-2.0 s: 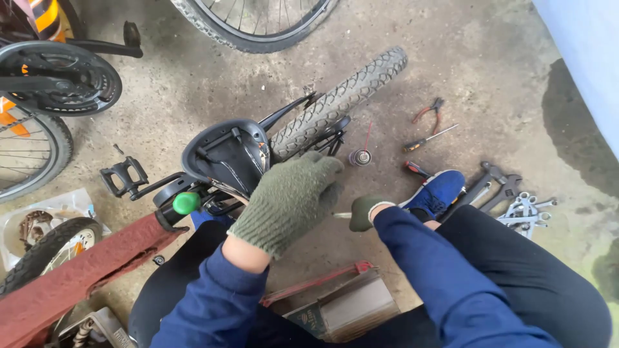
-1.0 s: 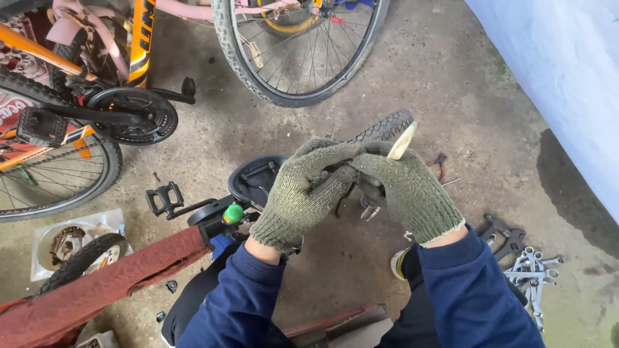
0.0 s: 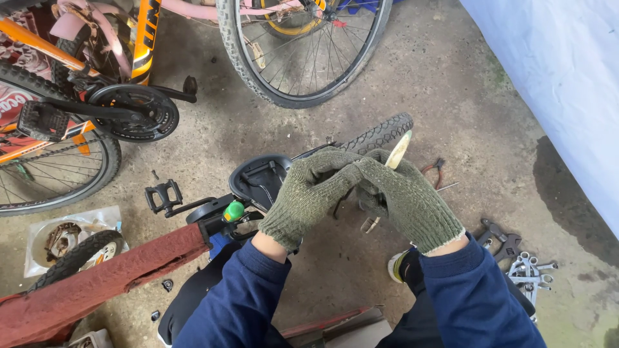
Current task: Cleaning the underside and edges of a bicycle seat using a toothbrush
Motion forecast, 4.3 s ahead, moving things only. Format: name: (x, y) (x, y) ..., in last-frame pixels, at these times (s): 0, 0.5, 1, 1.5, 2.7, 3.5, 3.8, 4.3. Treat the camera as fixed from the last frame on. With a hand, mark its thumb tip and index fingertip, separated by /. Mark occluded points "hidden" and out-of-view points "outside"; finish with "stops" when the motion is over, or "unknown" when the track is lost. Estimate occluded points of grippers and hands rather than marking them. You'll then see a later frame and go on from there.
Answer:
white bent toothbrush: (394, 161) (395, 162) (399, 170) (400, 171) (378, 167) (370, 162) (361, 162) (371, 134)
left hand: (363, 171)/(367, 160) (357, 169)/(364, 160) (367, 188)/(371, 177) (368, 193)/(373, 180) (351, 156)/(355, 176) (338, 146)/(343, 162) (353, 156)/(358, 167) (357, 159)/(361, 171)
right hand: (372, 169)/(369, 169) (364, 165)/(365, 167) (369, 184)/(373, 179) (371, 187)/(372, 177) (357, 169)/(365, 145) (366, 186)/(357, 147) (359, 189)/(356, 146) (352, 176)/(353, 151)

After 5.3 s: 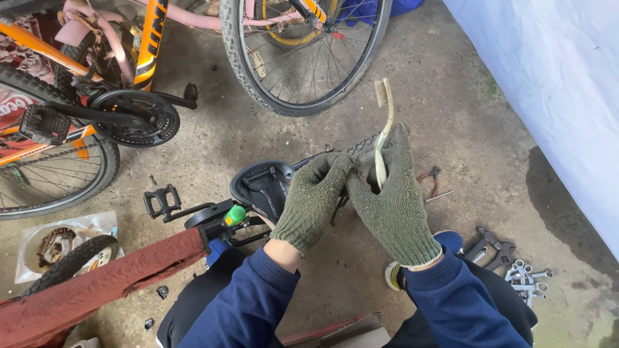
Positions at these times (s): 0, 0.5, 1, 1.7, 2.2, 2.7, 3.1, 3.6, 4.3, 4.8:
white bent toothbrush: (382, 137) (380, 169) (370, 148) (342, 158) (345, 160) (348, 157) (345, 157) (348, 159) (345, 163) (342, 164)
left hand: (351, 160)/(357, 176) (352, 158)/(358, 173) (327, 143)/(337, 155) (307, 134)/(316, 139) (308, 144)/(313, 144) (319, 142)/(321, 144) (315, 139)/(313, 144) (322, 141)/(318, 145) (325, 144)/(322, 145) (313, 144)/(310, 137)
right hand: (351, 179)/(393, 129) (353, 185)/(361, 160) (362, 186)/(359, 181) (345, 191)/(346, 169) (348, 198)/(349, 169) (350, 195)/(353, 171) (343, 194)/(348, 165) (345, 196)/(351, 174) (337, 200)/(344, 175) (343, 205)/(346, 177)

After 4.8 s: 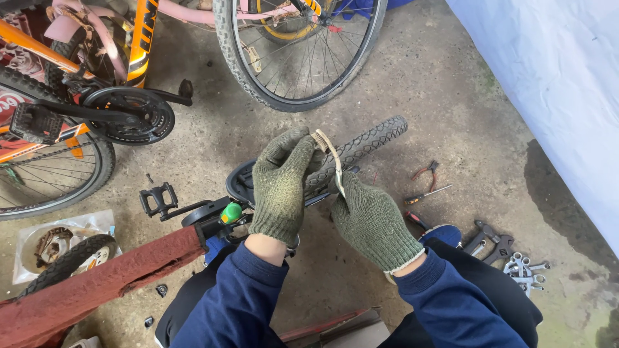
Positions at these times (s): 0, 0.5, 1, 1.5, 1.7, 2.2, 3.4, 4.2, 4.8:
left hand: (307, 141)/(304, 133) (302, 138)/(298, 128) (318, 139)/(312, 128) (325, 148)/(317, 127) (326, 154)/(322, 132) (329, 152)/(324, 129) (326, 143)/(320, 125) (324, 140)/(320, 133) (323, 140)/(317, 134)
right hand: (340, 201)/(342, 173) (338, 200)/(340, 177) (335, 198)/(342, 176) (333, 200)/(333, 177) (335, 199)/(331, 183) (338, 201)/(339, 185) (338, 201)/(341, 177) stops

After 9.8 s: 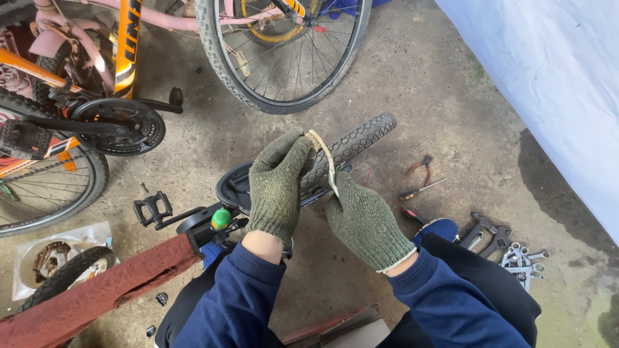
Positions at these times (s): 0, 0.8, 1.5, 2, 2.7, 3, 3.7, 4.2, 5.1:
left hand: (306, 141)/(298, 135) (316, 151)/(296, 127) (309, 147)/(297, 134) (311, 146)/(303, 139) (315, 148)/(306, 138) (316, 148)/(311, 142) (319, 150)/(297, 132) (324, 154)/(303, 133) (318, 151)/(296, 126)

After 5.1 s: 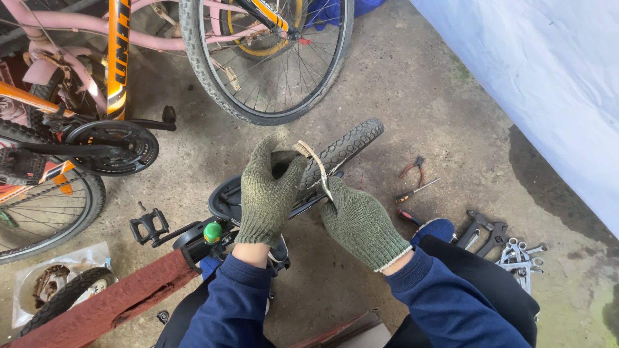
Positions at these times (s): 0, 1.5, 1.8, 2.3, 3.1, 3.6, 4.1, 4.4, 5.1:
left hand: (303, 162)/(282, 138) (304, 159)/(296, 151) (297, 158)/(288, 146) (297, 157)/(285, 146) (300, 157)/(296, 152) (299, 157)/(293, 149) (305, 160)/(300, 151) (305, 160)/(299, 149) (301, 159)/(294, 147)

